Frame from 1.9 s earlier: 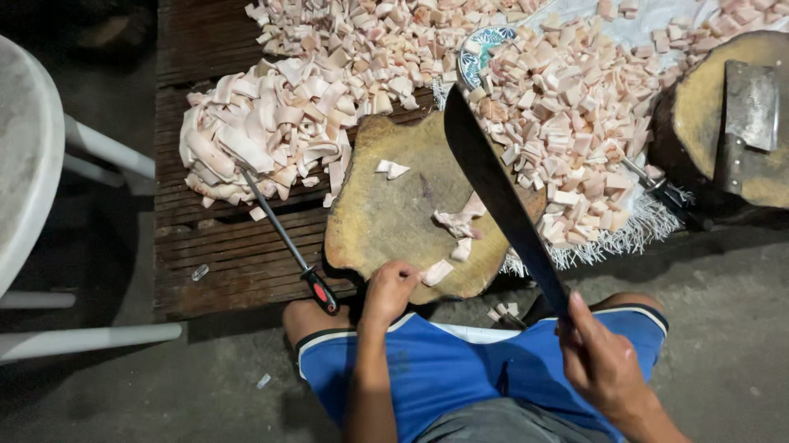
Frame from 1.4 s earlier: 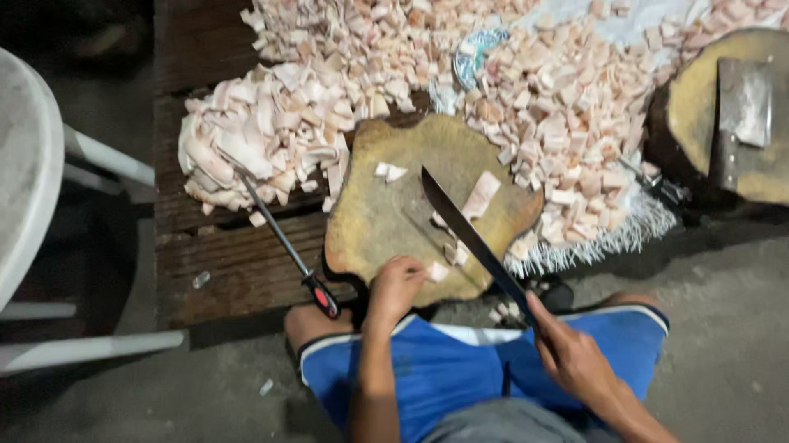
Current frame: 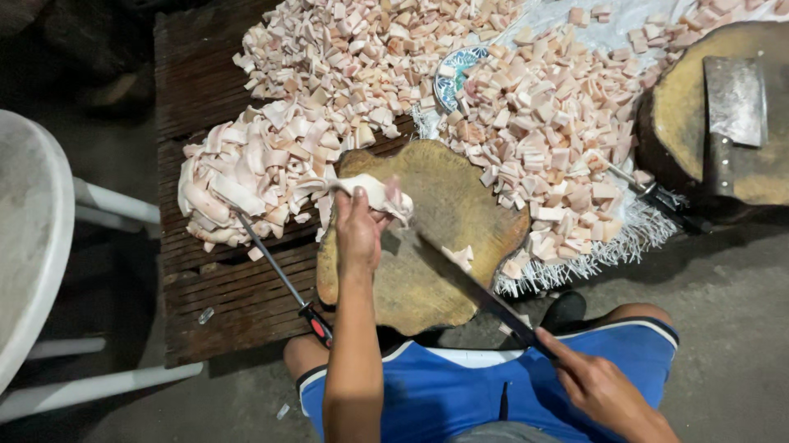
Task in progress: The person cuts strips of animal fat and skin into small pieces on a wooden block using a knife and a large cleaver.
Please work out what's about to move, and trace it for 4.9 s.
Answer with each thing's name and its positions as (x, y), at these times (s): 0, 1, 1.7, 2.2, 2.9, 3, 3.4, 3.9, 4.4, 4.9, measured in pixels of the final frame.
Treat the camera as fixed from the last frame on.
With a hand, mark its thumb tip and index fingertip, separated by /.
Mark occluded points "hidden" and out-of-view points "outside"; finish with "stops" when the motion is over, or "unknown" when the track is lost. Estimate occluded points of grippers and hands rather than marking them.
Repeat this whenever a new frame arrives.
long dark machete knife: (499, 309) (523, 248) (549, 211) (524, 230) (545, 234) (555, 218) (503, 251) (511, 235) (532, 240) (503, 261)
pale fat strip with ragged end: (367, 192) (469, 255) (465, 256) (467, 255) (467, 260) (468, 262) (461, 260) (462, 269) (456, 276) (453, 276)
left hand: (359, 186)/(364, 170) (471, 250)/(466, 244) (474, 262)/(462, 249) (472, 268)/(463, 253) (475, 275)/(461, 254) (475, 276)/(459, 255) (470, 274)/(459, 260) (466, 284)/(454, 260) (463, 293)/(441, 266) (451, 293)/(438, 274)
right hand: (560, 375)/(543, 327) (564, 320)/(560, 275) (584, 315)/(601, 274) (569, 315)/(564, 265) (585, 315)/(582, 270) (599, 312)/(603, 268) (555, 323)/(530, 275) (563, 328)/(560, 283) (573, 322)/(574, 277) (559, 335)/(542, 281)

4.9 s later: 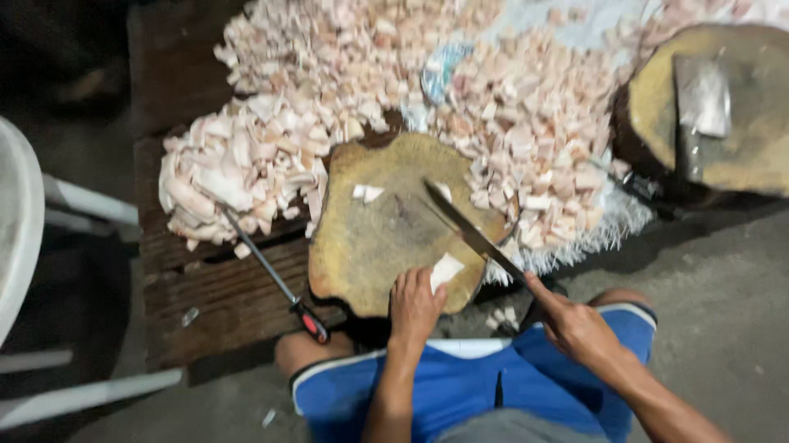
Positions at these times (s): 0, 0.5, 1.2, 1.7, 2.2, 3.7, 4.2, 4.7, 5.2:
long dark machete knife: (493, 253) (472, 270) (471, 268) (459, 274) (463, 251) (575, 102) (476, 132) (304, 84) (304, 84)
left hand: (443, 287)/(430, 269) (440, 293)/(426, 274) (442, 286)/(428, 270) (445, 285)/(432, 269) (446, 285)/(428, 271) (502, 149)/(491, 126) (434, 175)/(417, 160) (299, 183)/(272, 178) (332, 191)/(296, 185)
right hand: (548, 324)/(531, 271) (541, 333)/(513, 285) (533, 328)/(510, 277) (531, 334)/(502, 289) (536, 334)/(522, 291) (570, 176)/(574, 147) (507, 195)/(506, 173) (384, 155)/(379, 143) (327, 146)/(341, 133)

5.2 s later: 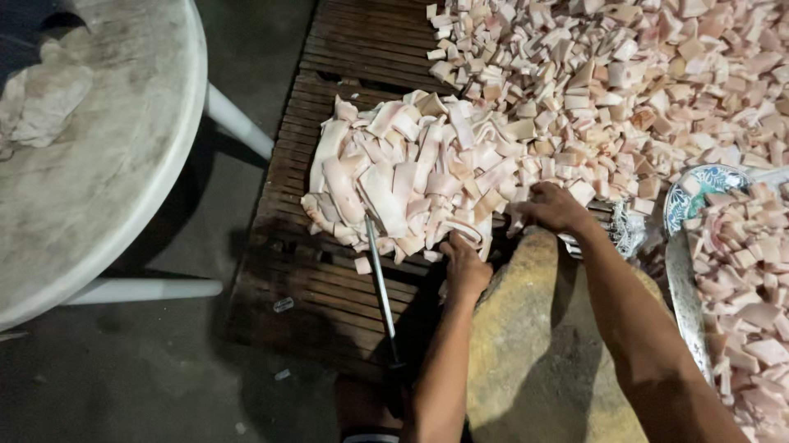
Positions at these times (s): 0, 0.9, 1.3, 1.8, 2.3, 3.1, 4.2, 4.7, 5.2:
long dark machete knife: (693, 338) (693, 338) (693, 338) (693, 338) (693, 338) (693, 338) (693, 338) (693, 338) outside
bunch of fat strips: (475, 209) (492, 200) (499, 203) (542, 255) (542, 352) (549, 402) (565, 379) (552, 393) (550, 389)
long flat pale fat strip: hidden hidden hidden hidden hidden hidden (555, 372) (535, 401) (524, 399)
left hand: (490, 261)/(453, 230) (490, 222)/(457, 160) (503, 219)/(494, 165) (553, 296)/(526, 216) (547, 398)/(529, 323) (505, 287)/(458, 235) (545, 425)/(535, 359) outside/(521, 407) outside
right hand: (515, 206)/(534, 188) (511, 192)/(513, 177) (515, 195)/(510, 180) (559, 259)/(553, 218) (557, 367)/(572, 333) (482, 248)/(513, 235) (563, 439)/(621, 404) outside outside

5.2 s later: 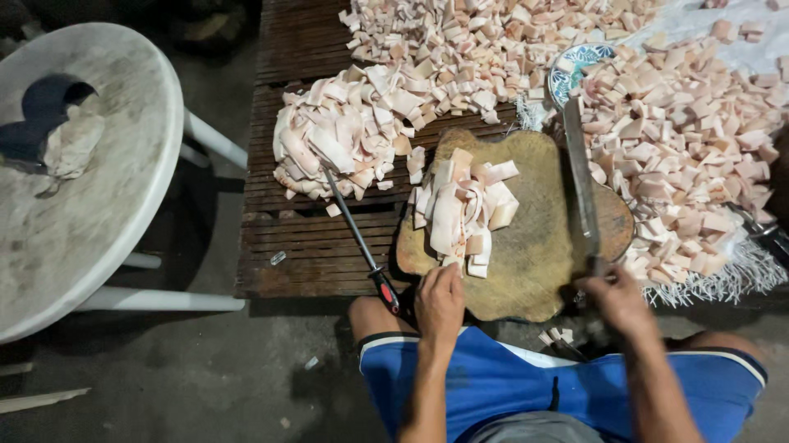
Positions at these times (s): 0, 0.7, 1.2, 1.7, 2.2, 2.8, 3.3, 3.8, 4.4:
long dark machete knife: (588, 221) (394, 218) (414, 219) (591, 212) (521, 292) (483, 287) outside (720, 162) (613, 184)
honing steel with red and black handle: (360, 241) (364, 223) (399, 233) (508, 265) (545, 240) (538, 262) (589, 286) (573, 287) (562, 260)
left hand: (458, 270)/(455, 264) (376, 266)/(364, 264) (382, 297)/(384, 305) (495, 342)/(493, 344) (523, 329)/(517, 324) (527, 346)/(517, 357) (546, 379)/(542, 368) (544, 360)/(533, 352) (534, 339)/(523, 337)
right hand: (584, 282)/(591, 273) (415, 288)/(420, 274) (453, 294)/(459, 282) (622, 297)/(634, 280) (572, 396)/(573, 385) (576, 375)/(580, 355) (703, 302)/(708, 299) (646, 312)/(643, 314) (594, 322)/(600, 316)

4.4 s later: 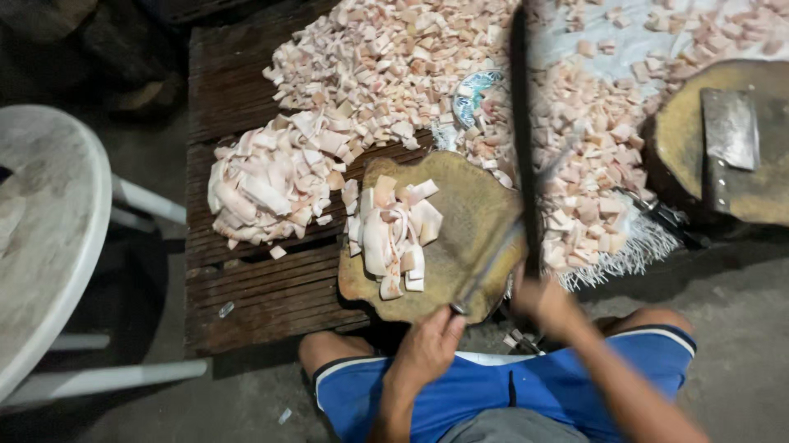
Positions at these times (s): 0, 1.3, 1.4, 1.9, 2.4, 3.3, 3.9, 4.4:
long dark machete knife: (528, 185) (594, 126) (517, 226) (487, 257) (461, 284) (475, 272) (485, 263) (447, 294)
honing steel with red and black handle: (493, 256) (491, 270) (470, 260) (427, 257) (449, 219) (443, 274) (477, 230) (457, 241)
left hand: (457, 319)/(451, 320) (460, 319)/(454, 317) (447, 311)/(444, 312) (409, 322)/(410, 330) (433, 290)/(433, 287) (424, 335)/(421, 349) (441, 303)/(442, 299) (434, 310)/(433, 313)
right hand: (523, 305)/(529, 299) (542, 266)/(547, 259) (519, 294)/(524, 284) (574, 270)/(581, 258) (501, 343)/(504, 322) (563, 273)/(570, 257) (526, 341)/(531, 332) (503, 349)/(504, 334)

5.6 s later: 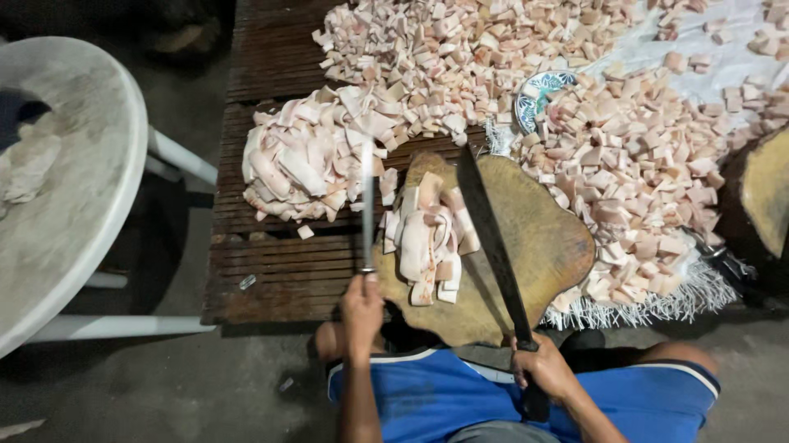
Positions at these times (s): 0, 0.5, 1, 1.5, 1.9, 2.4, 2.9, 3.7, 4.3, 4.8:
long dark machete knife: (503, 273) (533, 289) (533, 299) (544, 302) (572, 282) (614, 241) (608, 252) (574, 278) (557, 283) (545, 284)
honing steel with red and black handle: (367, 231) (345, 221) (352, 234) stops
long flat pale fat strip: (412, 246) (412, 246) (411, 243) (372, 234) (531, 282) (537, 278) (542, 274) (542, 268) (531, 272) (531, 271)
left hand: (371, 275)/(375, 284) (357, 271)/(335, 269) (416, 262)/(404, 252) (376, 246)/(364, 240) (510, 292)/(516, 277) (517, 292)/(518, 261) (525, 288)/(522, 258) (526, 288)/(518, 258) (526, 282)/(518, 259) (518, 288)/(511, 266)
right hand: (516, 361)/(516, 352) (528, 345)/(527, 351) (542, 342)/(537, 337) (548, 333)/(550, 329) (581, 340)/(595, 303) (622, 347)/(645, 309) (624, 349)/(639, 309) (606, 356)/(608, 309) (601, 363)/(589, 310) (589, 370)/(581, 315)

